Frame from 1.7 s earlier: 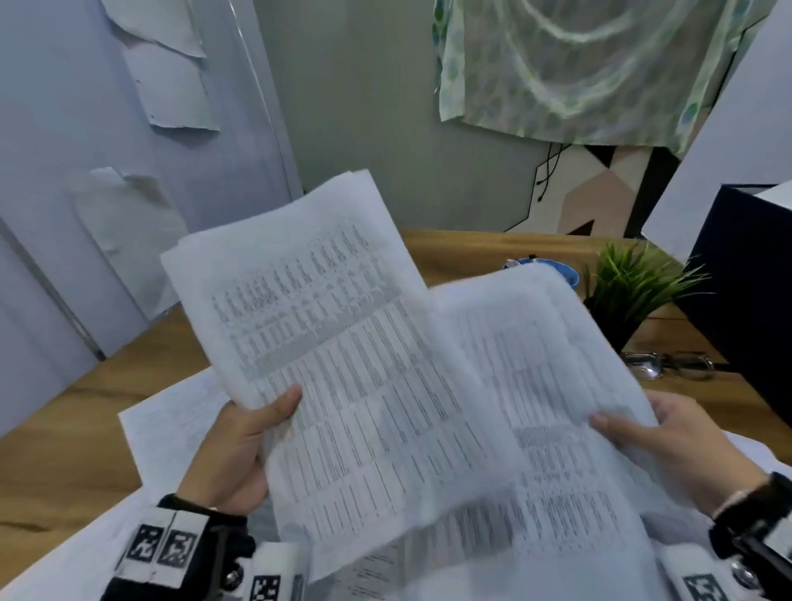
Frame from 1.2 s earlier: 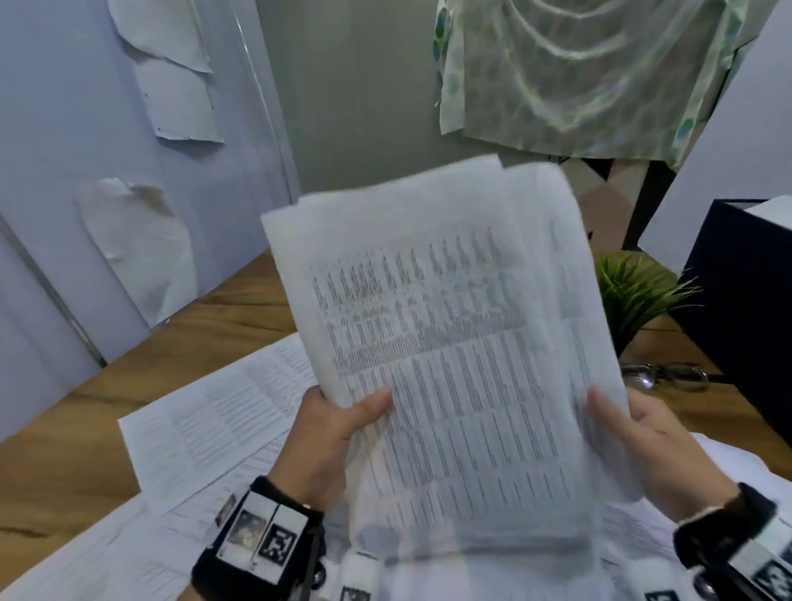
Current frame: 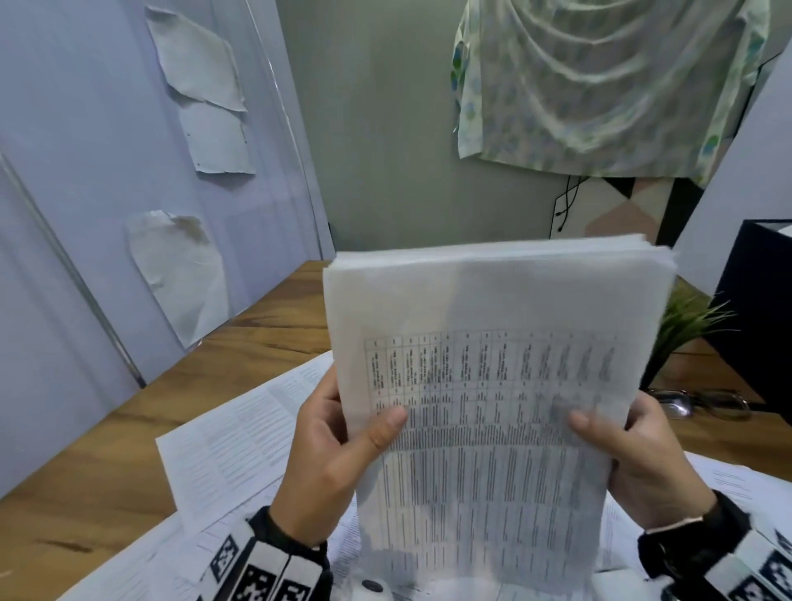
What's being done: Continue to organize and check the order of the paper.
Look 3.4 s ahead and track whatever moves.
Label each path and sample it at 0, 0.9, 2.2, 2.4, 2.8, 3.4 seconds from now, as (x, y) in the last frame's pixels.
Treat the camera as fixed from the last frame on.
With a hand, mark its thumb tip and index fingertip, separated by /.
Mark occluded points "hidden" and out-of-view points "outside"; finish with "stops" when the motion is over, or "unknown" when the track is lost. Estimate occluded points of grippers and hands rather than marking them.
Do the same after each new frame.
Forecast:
stack of printed papers: (489, 415) (177, 430) outside outside (56, 544) (311, 383)
printed table sheet: (241, 440) hidden (285, 470) (291, 475) (270, 437) (337, 346)
left hand: (418, 430)/(405, 375) (138, 477)/(147, 440) outside outside outside (267, 415)/(259, 378)
right hand: (559, 432)/(556, 392) (381, 402)/(394, 407) (313, 417)/(323, 398) (301, 437)/(304, 395) (317, 389)/(319, 388) (426, 381)/(396, 385)

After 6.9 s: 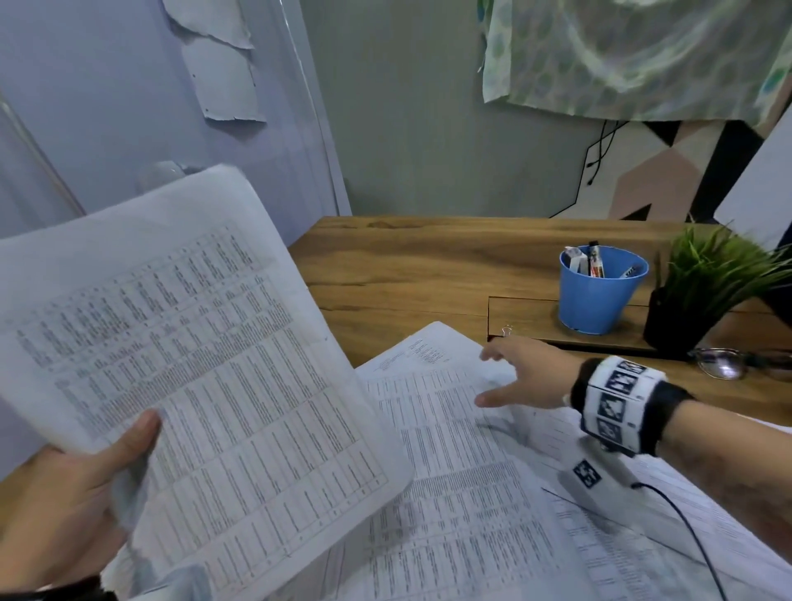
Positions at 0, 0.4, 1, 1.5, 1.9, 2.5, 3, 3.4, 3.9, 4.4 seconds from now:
stack of printed papers: (198, 384) (202, 390) (221, 386) (346, 344) (332, 284) (371, 348) (368, 357) (208, 336) (178, 353) (270, 349)
printed table sheet: (452, 483) (455, 486) (455, 462) (533, 346) hidden hidden hidden hidden hidden hidden
printed table sheet: hidden hidden hidden hidden (435, 542) (435, 542) (435, 542) (438, 495) (421, 492) (389, 242)
left hand: (144, 417)/(154, 425) (150, 434)/(141, 427) (169, 429)/(163, 392) (311, 403)/(319, 353) (287, 369)/(277, 327) (328, 417)/(314, 376) (325, 424)/(323, 397) (184, 386)/(187, 394) (130, 422)/(151, 383) (231, 413)/(251, 354)
right hand: (475, 403)/(481, 359) (433, 422)/(431, 370) (460, 400)/(462, 390) (462, 182)/(450, 201) (452, 319)/(439, 291) (436, 363)/(429, 333) (453, 328)/(434, 328) (450, 452)/(459, 384) (443, 458)/(457, 428) (428, 343)/(412, 326)

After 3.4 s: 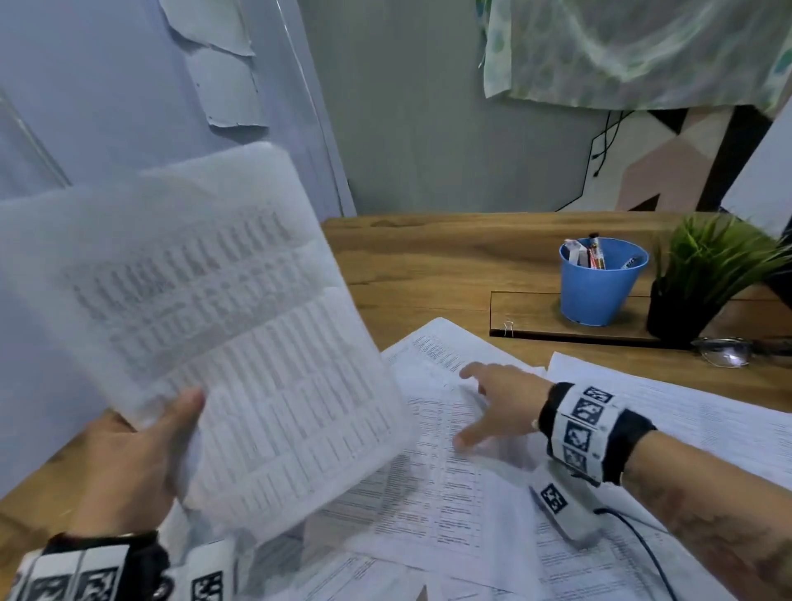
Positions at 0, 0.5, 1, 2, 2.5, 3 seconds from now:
stack of printed papers: (217, 335) (188, 351) (274, 345) (306, 306) (302, 346) (229, 320)
printed table sheet: (439, 483) (424, 481) (382, 239) (249, 89) hidden hidden
printed text sheet: (594, 558) (594, 558) (594, 558) (594, 558) (594, 558) (529, 514)
left hand: (195, 382)/(198, 390) (145, 415)/(164, 381) (238, 405)/(257, 350) (251, 398)/(253, 356) (279, 410)/(270, 395) (208, 382)/(211, 371)
right hand: (451, 443)/(460, 378) (445, 449)/(459, 420) (424, 336)/(410, 320) (408, 330)/(404, 293) (465, 409)/(456, 357) (493, 435)/(499, 418)

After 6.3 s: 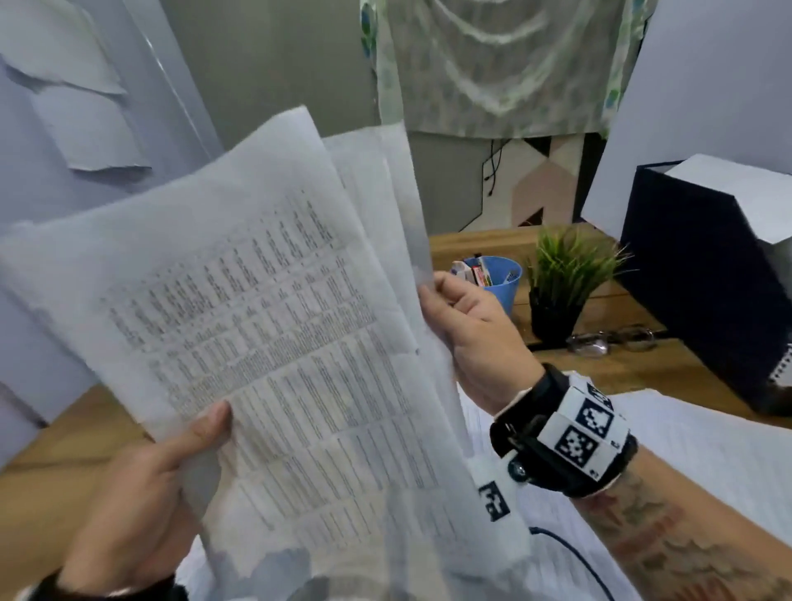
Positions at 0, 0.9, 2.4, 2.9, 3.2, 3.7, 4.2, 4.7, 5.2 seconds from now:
stack of printed papers: (272, 359) (300, 370) hidden hidden hidden (279, 361) (289, 365) (191, 360) (301, 380)
printed paper sheet: hidden hidden (767, 554) outside (639, 509) (552, 517) (558, 513) hidden hidden
printed table sheet: hidden hidden (548, 506) (548, 506) (548, 506) (514, 392) (515, 387) (379, 319) (312, 377)
left hand: (220, 423)/(233, 400) (254, 425)/(236, 421) unknown
right hand: (414, 285)/(401, 291) (401, 362)/(399, 318) unknown

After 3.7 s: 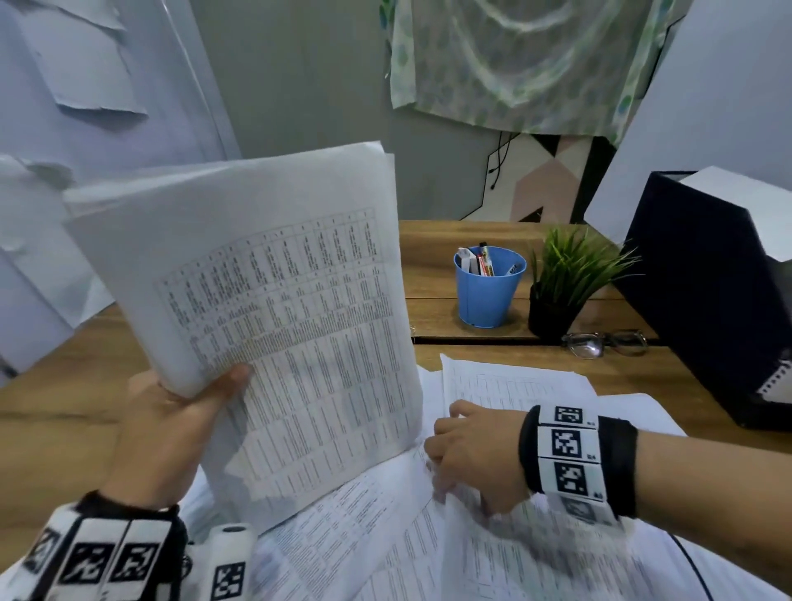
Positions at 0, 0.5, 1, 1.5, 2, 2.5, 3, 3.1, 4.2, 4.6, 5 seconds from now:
stack of printed papers: (278, 328) (288, 334) (187, 317) (302, 350) (301, 345) (291, 333) (292, 339) (293, 337) (296, 341) (296, 333) (289, 335)
printed table sheet: (507, 384) (509, 379) (383, 296) (310, 349) hidden hidden hidden hidden hidden hidden hidden
printed paper sheet: hidden hidden hidden hidden (512, 504) (536, 502) (524, 490) (525, 507) (546, 427) (564, 454) (564, 454)
printed table sheet: hidden hidden hidden hidden hidden hidden hidden hidden (510, 555) (490, 598) (506, 546)
left hand: (254, 368)/(252, 361) (250, 377)/(248, 357) (271, 383)/(252, 361) (220, 363)/(243, 328) (243, 385)/(250, 345) (242, 369)/(241, 340) (242, 372)/(239, 349) (241, 375)/(239, 351) (239, 380)/(242, 342) (251, 370)/(242, 345) (239, 383)/(236, 348)
right hand: (478, 510)/(430, 489) (487, 510)/(441, 485) (442, 266)/(438, 237) (383, 300)/(407, 255) (374, 333)/(374, 280) (581, 573)/(503, 510) (505, 427)/(499, 399) (505, 450)/(485, 391) (565, 353)/(558, 356) outside/(483, 449) (530, 496)/(519, 480)

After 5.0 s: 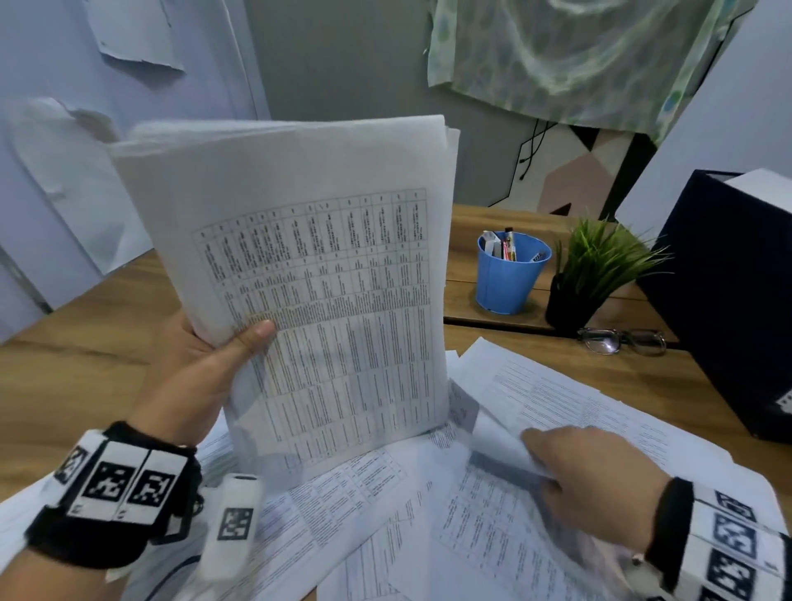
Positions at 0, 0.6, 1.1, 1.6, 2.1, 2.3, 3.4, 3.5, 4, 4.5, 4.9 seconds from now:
stack of printed papers: (316, 291) (278, 287) (214, 274) (275, 278) (365, 307) (365, 311) (46, 153) outside outside outside outside
printed table sheet: (501, 520) (422, 257) (363, 306) (428, 270) (370, 311) hidden hidden hidden hidden hidden hidden
printed table sheet: hidden hidden hidden hidden hidden hidden (418, 496) (351, 496) (277, 512) (222, 535) (224, 436)
printed text sheet: hidden hidden hidden hidden hidden hidden (179, 544) (179, 544) (179, 544) outside outside
left hand: (265, 332)/(266, 296) (276, 326)/(274, 295) (267, 358)/(267, 317) (299, 322)/(307, 287) (251, 310)/(287, 269) (296, 357)/(302, 305) (3, 215)/(2, 224) outside outside outside outside
right hand: (532, 474)/(523, 458) (320, 272)/(334, 270) (313, 297)/(316, 286) (450, 269)/(455, 232) (425, 298)/(445, 244) (429, 299)/(444, 250) (420, 417)/(435, 407) (378, 399)/(395, 389) (254, 469)/(261, 418) (170, 464)/(148, 426) (246, 364)/(247, 355)

